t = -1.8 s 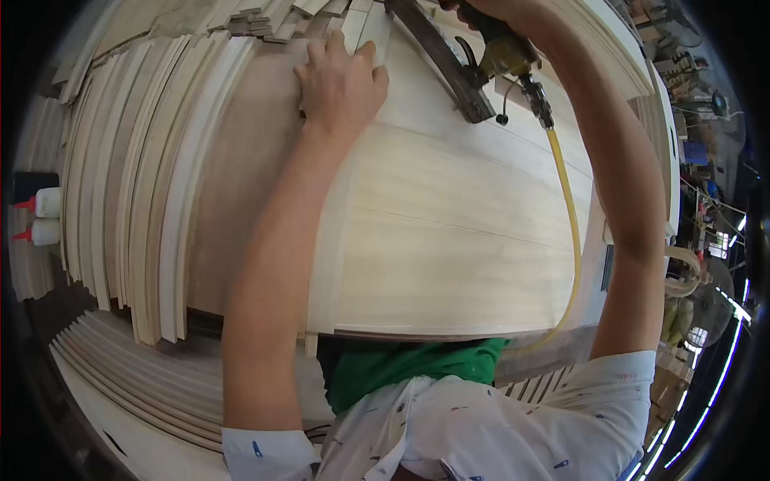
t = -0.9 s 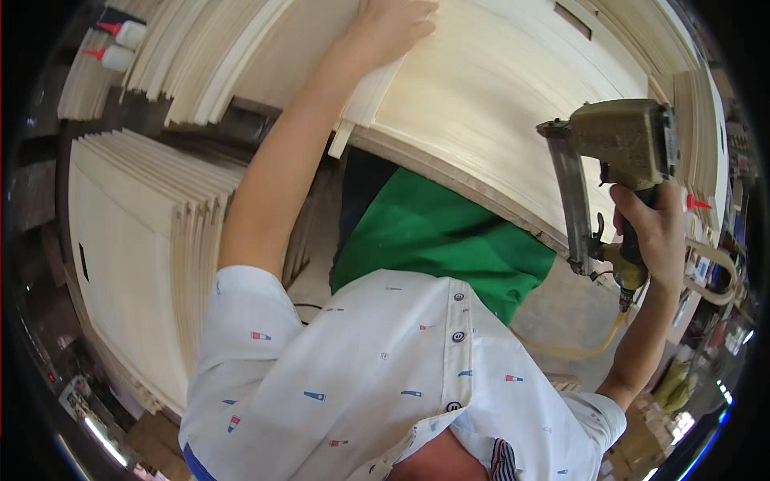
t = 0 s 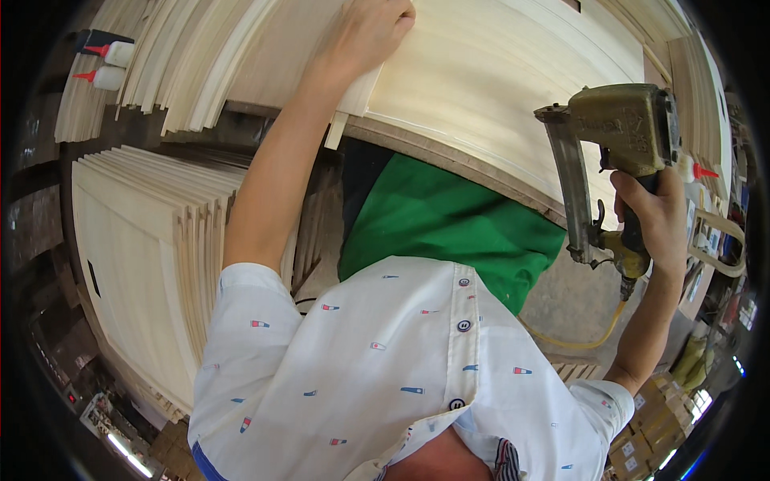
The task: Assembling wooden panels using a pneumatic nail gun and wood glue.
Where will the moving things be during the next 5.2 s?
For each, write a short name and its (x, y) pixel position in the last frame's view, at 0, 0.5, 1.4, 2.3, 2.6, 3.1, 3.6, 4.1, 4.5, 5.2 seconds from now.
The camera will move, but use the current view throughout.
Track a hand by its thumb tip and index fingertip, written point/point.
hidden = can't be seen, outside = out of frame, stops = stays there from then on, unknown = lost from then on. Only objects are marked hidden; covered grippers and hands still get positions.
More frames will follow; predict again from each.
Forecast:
olive-gold pneumatic nail gun: (614, 166) (614, 166) (609, 159) (587, 152) (590, 150) (667, 189) (657, 183) stops
left hand: (413, 17)/(408, 15) (414, 11)/(410, 12) (456, 23)/outside (516, 27)/outside (506, 14)/outside outside outside outside stops
right hand: (615, 176)/(621, 174) (616, 174)/(622, 174) (607, 180)/(608, 173) (583, 170)/(588, 157) (578, 160)/(588, 133) (670, 203)/(668, 190) (658, 202)/(660, 178) stops

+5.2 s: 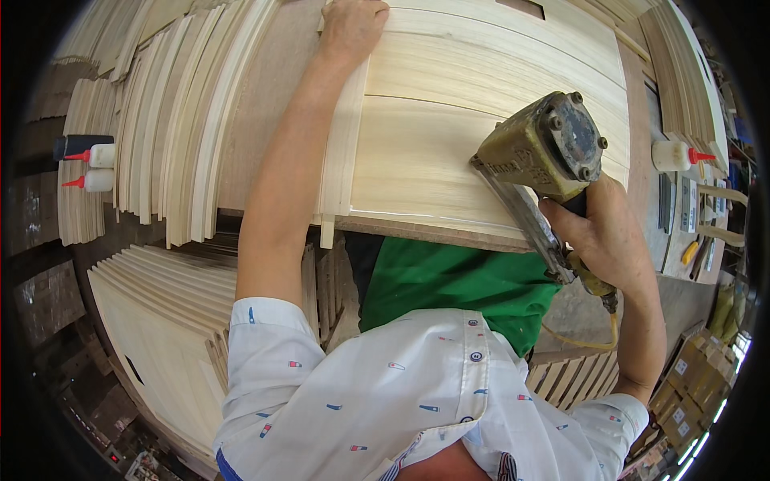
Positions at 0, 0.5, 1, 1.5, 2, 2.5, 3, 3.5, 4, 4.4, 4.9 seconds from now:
olive-gold pneumatic nail gun: (549, 184) (557, 187) outside outside outside outside outside (364, 35) (325, 101) (308, 170) (529, 193)
left hand: (384, 10)/(382, 10) (366, 17)/outside (364, 29)/outside (365, 30)/outside (369, 28)/outside (362, 25)/outside (361, 19)/outside (360, 21)/outside (363, 18)/outside (361, 13)/outside (355, 15)/outside
right hand: (550, 207)/(556, 181) (555, 206)/(561, 181) outside outside outside outside outside (426, 37)/(447, 41) (425, 109)/(445, 99) (429, 175)/(447, 149) (583, 205)/(587, 193)

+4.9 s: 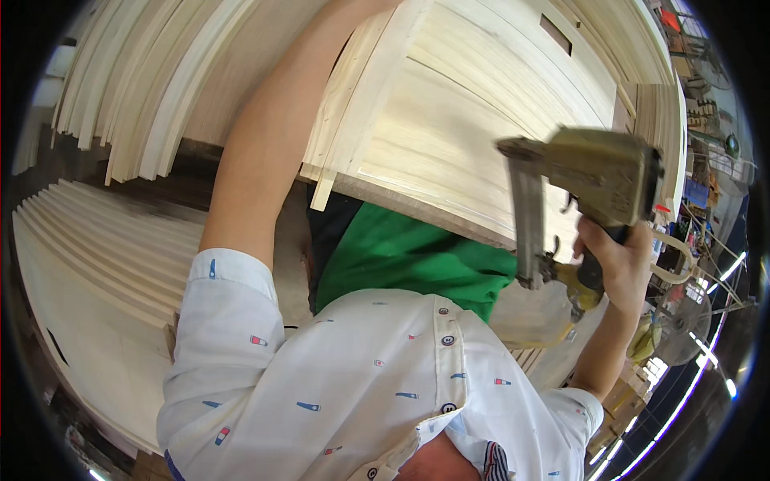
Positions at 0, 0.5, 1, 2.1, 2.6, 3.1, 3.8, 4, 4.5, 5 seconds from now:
olive-gold pneumatic nail gun: (584, 210) (607, 278) (592, 267) (600, 264) stops
hammer with dark handle: hidden hidden hidden (632, 284) (639, 275) (653, 257) (447, 101) (469, 86) (469, 89) (468, 103)
left hand: outside outside (367, 63)/(360, 18) (352, 61)/(341, 10) (351, 69)/(360, 21) (354, 82)/(359, 32) (364, 91)/(360, 34) stops
right hand: (583, 225)/(583, 216) (606, 270)/(603, 272) (600, 262)/(593, 261) (618, 288)/(619, 294) (619, 332)/(621, 328) (652, 258)/(654, 241) (473, 130)/(475, 85) (477, 128)/(477, 83) (479, 118)/(477, 73) (479, 125)/(476, 88)

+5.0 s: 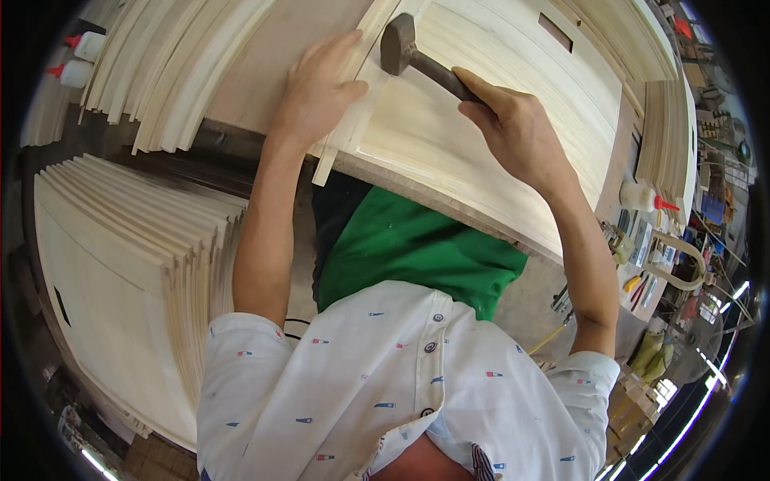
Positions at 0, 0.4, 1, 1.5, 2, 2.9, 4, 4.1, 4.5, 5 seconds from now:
hammer with dark handle: (448, 79) (606, 215) (620, 321) (627, 289) (643, 264) stops
long pale wooden strip: hidden hidden hidden hidden hidden (225, 13) (616, 119) (614, 114) (631, 118) (622, 77)
left hand: (360, 83)/(357, 34) (364, 95)/(375, 63) (338, 86)/(347, 57) (344, 95)/(349, 69) (363, 79)/(359, 46) outside (578, 118)/(571, 110) (585, 127)/(581, 116) (580, 104)/(572, 97) (581, 81)/(579, 76)
right hand: (471, 109)/(466, 74) (601, 238)/(605, 222) (609, 320)/(604, 318) (632, 299)/(631, 297) (613, 262)/(616, 253) (591, 256)/(596, 249) (625, 182)/(616, 172) (627, 194)/(621, 185) (638, 187)/(623, 202) (641, 168)/(631, 165)

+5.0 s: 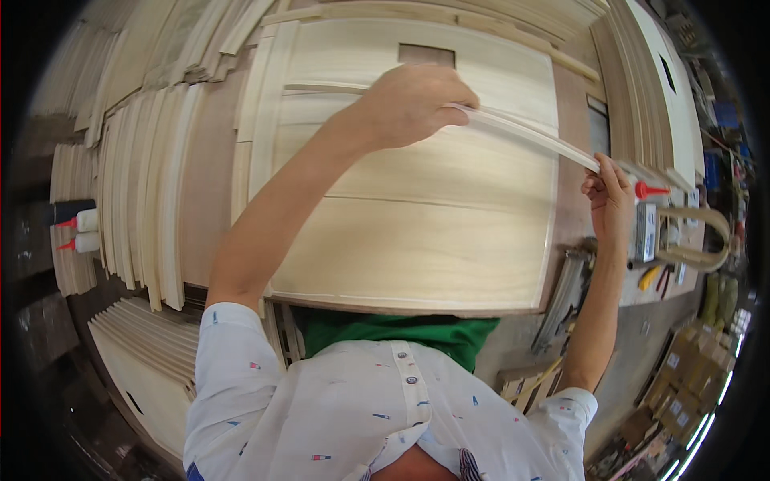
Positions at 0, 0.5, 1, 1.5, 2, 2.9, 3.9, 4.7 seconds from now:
olive-gold pneumatic nail gun: (575, 291) (575, 291) (575, 291) (575, 291) (575, 291) (575, 291) (599, 93) (583, 79)
long pale wooden strip: (451, 108) (419, 25) (451, 27) (448, 34) (420, 31) (427, 24) stops
left hand: (461, 109)/(462, 99) (425, 31)/(424, 25) (490, 45)/(496, 35) (513, 50)/(516, 44) (505, 46)/(506, 39) (507, 35)/(504, 23) (517, 50)/(515, 33) (425, 35)/(425, 10)
right hand: (606, 156)/(594, 156) (564, 66)/(562, 67) (549, 57)/(545, 57) (596, 178)/(592, 167) (552, 296)/(588, 274) (576, 292)/(609, 281) (599, 78)/(600, 89) (578, 61)/(583, 74)

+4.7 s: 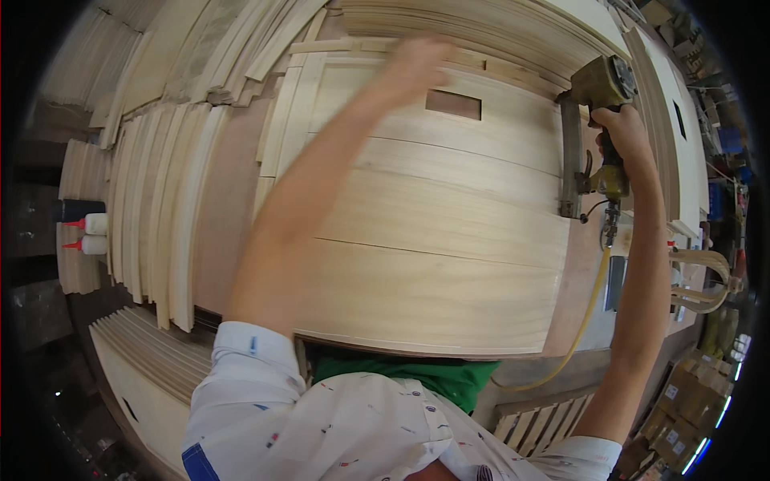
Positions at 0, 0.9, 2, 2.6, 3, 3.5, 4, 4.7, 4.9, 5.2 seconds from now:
olive-gold pneumatic nail gun: (598, 132) (533, 89) (489, 80) (528, 90) (545, 97) (629, 332) (590, 402) (585, 405) (579, 400) (575, 414)
long pale wooden strip: hidden hidden hidden (192, 216) (192, 211) (253, 205) (430, 309) (420, 313) (419, 313) (435, 317)
left hand: (447, 78)/(448, 51) (332, 62)/(327, 39) (334, 63)/(325, 31) (331, 91)/(330, 82) (199, 183)/(189, 172) (271, 206)/(264, 190) (468, 339)/(477, 336) (456, 337)/(466, 332) (436, 338)/(449, 332) (442, 342)/(456, 332)
right hand: (594, 111)/(597, 125) (537, 69)/(544, 78) (480, 52)/(491, 65) (526, 69)/(537, 79) (534, 68)/(542, 80) (655, 291)/(650, 292) (617, 388)/(618, 387) (608, 392)/(610, 388) (595, 388)/(597, 385) (581, 403)/(585, 399)

